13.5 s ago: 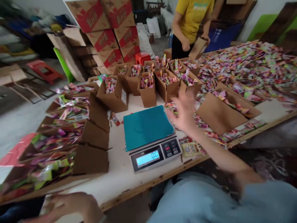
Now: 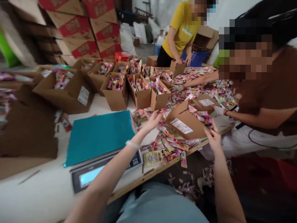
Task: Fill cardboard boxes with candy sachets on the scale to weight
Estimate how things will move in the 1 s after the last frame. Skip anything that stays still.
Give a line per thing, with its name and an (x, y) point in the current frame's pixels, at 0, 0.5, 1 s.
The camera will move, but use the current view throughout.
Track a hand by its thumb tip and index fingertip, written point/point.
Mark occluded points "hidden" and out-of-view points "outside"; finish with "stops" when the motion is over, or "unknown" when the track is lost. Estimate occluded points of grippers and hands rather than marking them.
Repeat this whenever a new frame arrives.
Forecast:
cardboard box of candy sachets: (189, 121) (153, 109) (111, 116)
right hand: (204, 130)/(203, 131) (167, 120)/(171, 118) unknown

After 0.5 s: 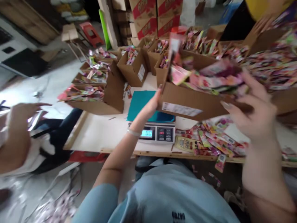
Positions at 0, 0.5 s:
cardboard box of candy sachets: (204, 90) (159, 88)

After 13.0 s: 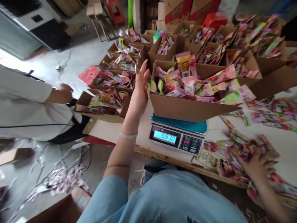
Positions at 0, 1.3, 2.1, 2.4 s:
cardboard box of candy sachets: (195, 92) (195, 92) (195, 92) (181, 90)
left hand: (137, 74)/(148, 62) (146, 85)/(144, 66) (150, 77)/(140, 58) (160, 72)/(154, 50)
right hand: (234, 150)/(257, 144) (232, 128)/(237, 123) (230, 124)/(233, 120) (251, 123)/(251, 127)

